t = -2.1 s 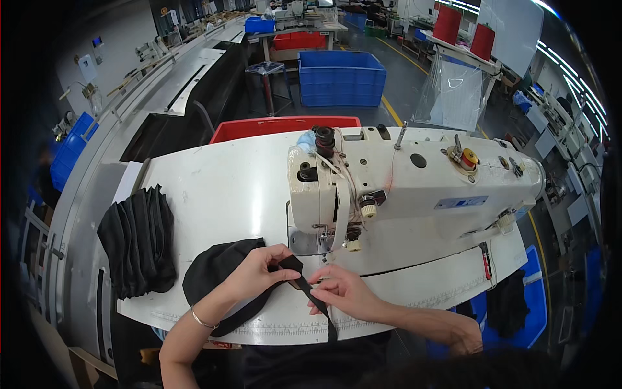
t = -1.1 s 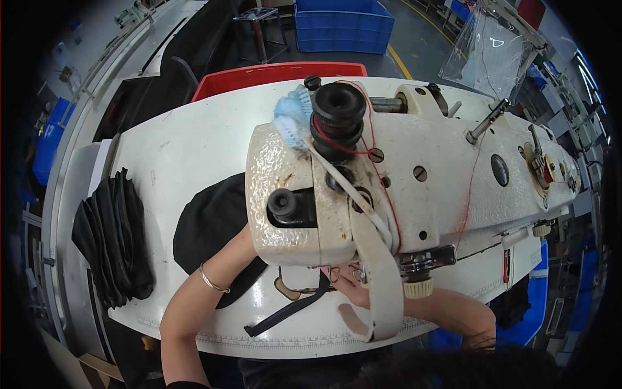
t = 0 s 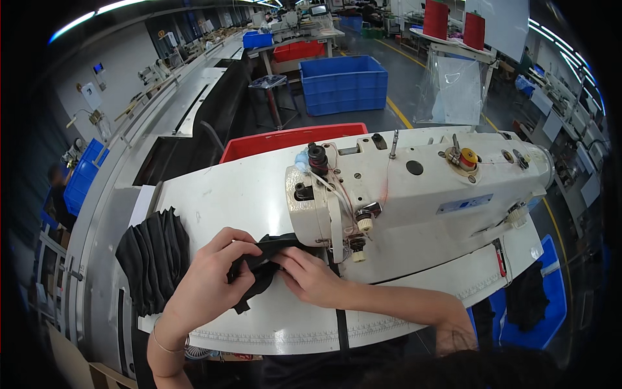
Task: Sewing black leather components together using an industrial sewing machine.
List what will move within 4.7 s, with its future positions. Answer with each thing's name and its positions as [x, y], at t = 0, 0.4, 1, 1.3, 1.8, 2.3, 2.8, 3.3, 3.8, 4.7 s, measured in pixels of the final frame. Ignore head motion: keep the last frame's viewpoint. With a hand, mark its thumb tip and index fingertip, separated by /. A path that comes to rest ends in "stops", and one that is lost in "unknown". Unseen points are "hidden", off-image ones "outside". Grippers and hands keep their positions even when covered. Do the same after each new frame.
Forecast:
black leather panel with white label: [262, 261] [266, 256] [263, 275] [264, 263] [259, 260] [265, 268] [262, 267] [246, 274] [238, 293] [236, 306]
narrow black strip: [341, 313] [341, 313] [341, 313] [341, 313] [341, 313] [336, 279] [337, 293] [347, 310] [340, 313] [336, 315]
left hand: [244, 268]/[256, 257] [236, 275]/[254, 255] [271, 293]/[262, 286] [253, 279]/[251, 270] [292, 283]/[288, 270] [301, 289]/[308, 274] [308, 283]/[311, 259] [305, 284]/[314, 270] [314, 294]/[319, 271] [300, 291]/[310, 283]
right hand: [282, 275]/[276, 255] [269, 280]/[264, 266] [297, 279]/[296, 272] [306, 277]/[297, 266] [313, 279]/[305, 266] [315, 313]/[312, 294] [346, 350]/[328, 319] [349, 293]/[337, 272] [352, 303]/[354, 300] [354, 304]/[357, 301]

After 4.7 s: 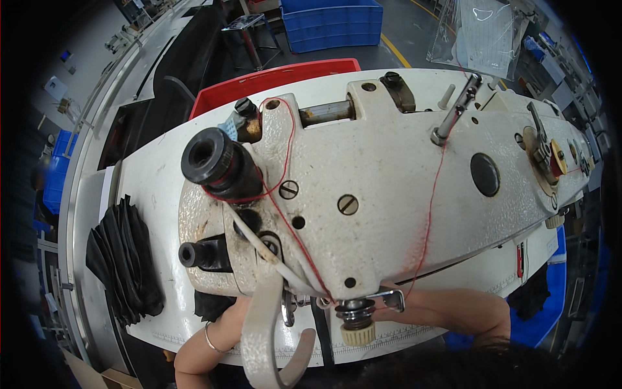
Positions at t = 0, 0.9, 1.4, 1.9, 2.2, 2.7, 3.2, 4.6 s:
black leather panel with white label: [211, 304] [226, 295] [215, 280] [213, 274] [220, 273] [221, 273] [228, 269] [224, 288]
narrow black strip: [322, 326] [319, 317] [317, 312] [313, 310] [317, 311] [318, 311] [320, 307] [321, 320]
left hand: [278, 289]/[290, 276] [300, 299]/[303, 285] [293, 286]/[304, 265] [296, 278]/[305, 262] [299, 281]/[310, 266] [298, 287]/[309, 271] [296, 282]/[307, 264] [297, 307]/[309, 290]
right hand: [345, 302]/[348, 299] [341, 294]/[331, 284] [332, 297]/[327, 288] [337, 294]/[331, 290] [345, 302]/[340, 297] [345, 301]/[337, 297] [347, 290]/[335, 284] [348, 318]/[340, 306]

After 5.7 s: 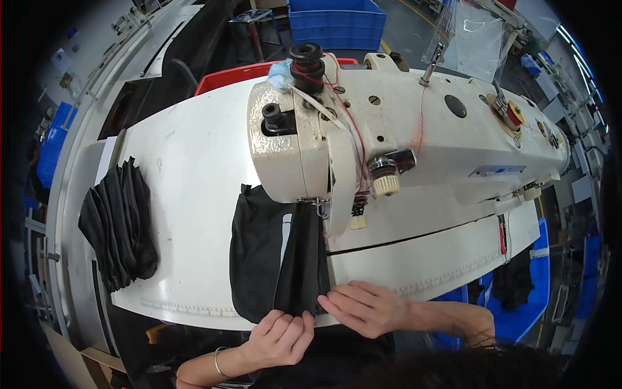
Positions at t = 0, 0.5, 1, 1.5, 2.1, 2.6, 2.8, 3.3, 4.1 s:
black leather panel with white label: [277, 258] [255, 220] [280, 265] [277, 257] [259, 257] [245, 258] [244, 258] [244, 257] [247, 171]
left hand: [302, 327]/[303, 320] [223, 248]/[234, 237] [315, 321]/[320, 307] [308, 300]/[318, 283] [290, 246]/[297, 234] [298, 274]/[303, 255] [299, 275]/[307, 256] [301, 268]/[307, 245] [295, 238]/[306, 219]
right hand: [342, 310]/[330, 299] [347, 313]/[336, 302] [349, 317]/[339, 307] [352, 306]/[337, 286] [345, 264]/[342, 259] [345, 265]/[346, 260] [347, 265]/[347, 260] [347, 266]/[346, 261] [348, 251]/[348, 246]

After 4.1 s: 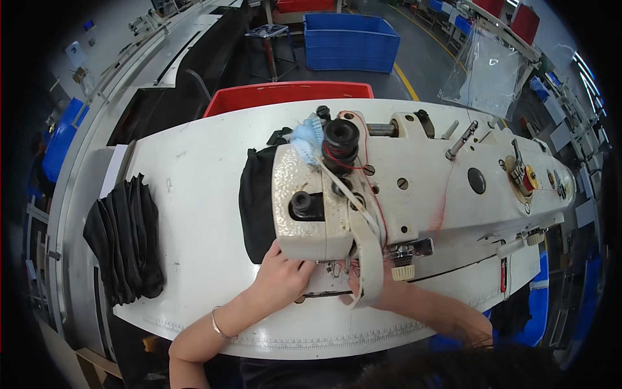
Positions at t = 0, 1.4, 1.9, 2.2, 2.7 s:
black leather panel with white label: [260, 202] [511, 341] [461, 322] [465, 327] hidden
left hand: [305, 273]/[317, 256] [299, 336]/[301, 313] [301, 325]/[309, 315] [325, 345]/[334, 331] [279, 339]/[272, 311]
right hand: [355, 287]/[356, 282] [510, 356]/[523, 332] [437, 326]/[454, 308] [449, 310]/[459, 296] [422, 329]/[427, 315]

